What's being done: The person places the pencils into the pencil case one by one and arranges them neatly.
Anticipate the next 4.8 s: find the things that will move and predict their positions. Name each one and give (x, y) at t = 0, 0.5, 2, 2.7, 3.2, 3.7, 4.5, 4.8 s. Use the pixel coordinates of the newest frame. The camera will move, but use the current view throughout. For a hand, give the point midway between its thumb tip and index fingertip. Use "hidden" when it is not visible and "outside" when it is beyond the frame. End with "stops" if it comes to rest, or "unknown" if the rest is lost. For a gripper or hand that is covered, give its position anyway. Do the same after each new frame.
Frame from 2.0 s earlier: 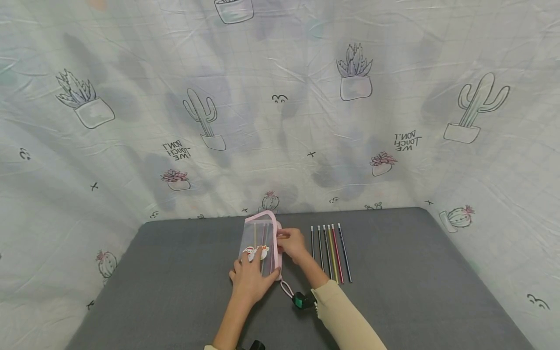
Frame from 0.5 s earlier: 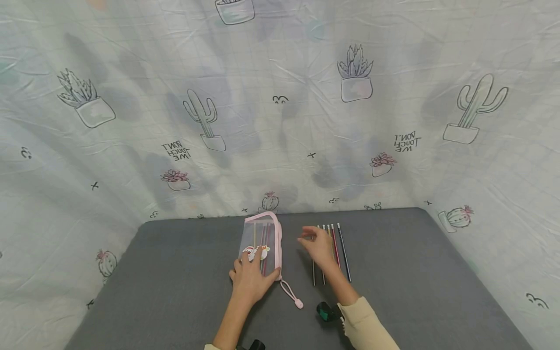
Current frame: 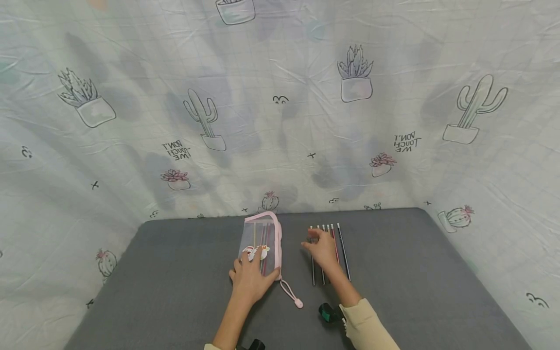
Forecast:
dark blue pencil: (312, 256) (307, 255) (304, 255) (300, 252) (295, 252) (290, 251) (285, 248) (284, 247)
right hand: (304, 239) (302, 246) (302, 248) (297, 245) (293, 244) (287, 243) (283, 240) (283, 239)

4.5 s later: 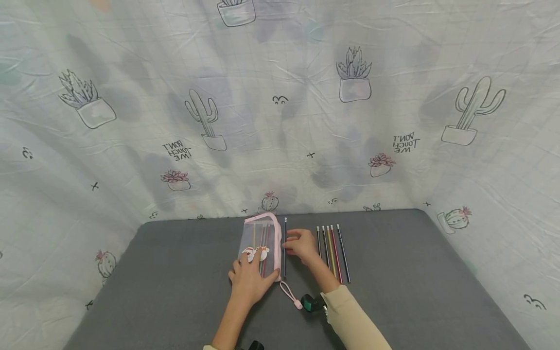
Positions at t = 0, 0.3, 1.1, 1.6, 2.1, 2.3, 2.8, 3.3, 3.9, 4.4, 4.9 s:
dark blue pencil: (285, 248) (284, 248) (278, 247) (274, 250) hidden hidden hidden hidden hidden hidden hidden
right hand: (283, 241) (282, 240) (277, 241) (274, 242) (277, 241) (280, 241) (293, 239) (307, 239) (317, 241) (313, 245) (309, 250)

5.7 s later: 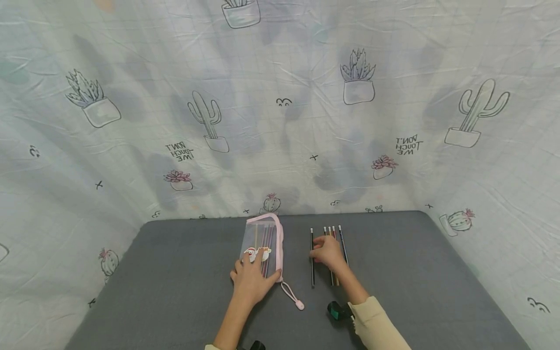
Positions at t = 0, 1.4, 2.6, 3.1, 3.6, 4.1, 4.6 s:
black pencil: (312, 258) (299, 251) (283, 247) (280, 247) (274, 249) hidden hidden
right hand: (311, 251) (296, 245) (281, 239) (277, 240) (275, 241) (280, 241) (289, 240)

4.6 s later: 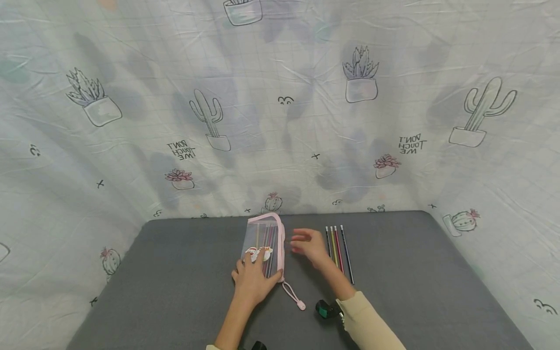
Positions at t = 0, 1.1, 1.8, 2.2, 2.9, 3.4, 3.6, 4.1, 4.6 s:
dark green pencil: (330, 256) (330, 256) (330, 257) (324, 258) (320, 259) (317, 261) (315, 260) (313, 257) (302, 251)
right hand: (290, 240) (319, 240) (324, 245) (320, 249) (317, 251) (314, 252) (313, 250) (310, 248) (300, 242)

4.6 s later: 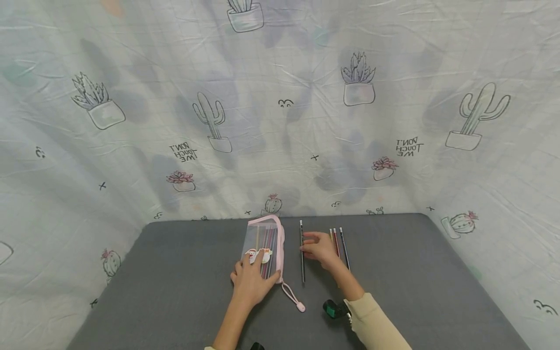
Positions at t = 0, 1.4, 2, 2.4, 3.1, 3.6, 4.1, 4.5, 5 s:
dark green pencil: (302, 253) (285, 243) (277, 246) (273, 250) hidden hidden hidden hidden hidden
right hand: (300, 244) (284, 238) (278, 240) (273, 244) (292, 238) (311, 236) (328, 237) (328, 241) (322, 246)

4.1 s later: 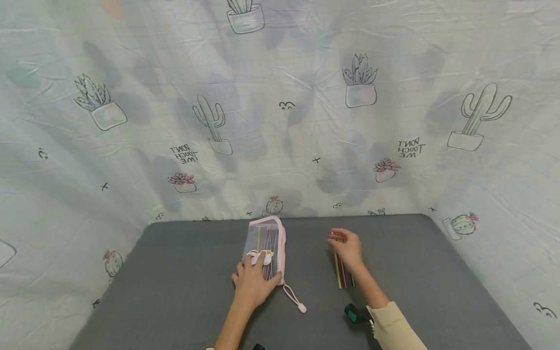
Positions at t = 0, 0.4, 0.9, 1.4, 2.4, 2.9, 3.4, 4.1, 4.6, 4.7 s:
yellow pencil: (336, 260) (336, 259) (330, 260) (326, 260) (321, 258) (312, 256) (304, 253) (293, 248) (290, 245) (290, 244)
right hand: (329, 238) (330, 242) (323, 247) (321, 253) (318, 250) (311, 246) (302, 243) (292, 238) stops

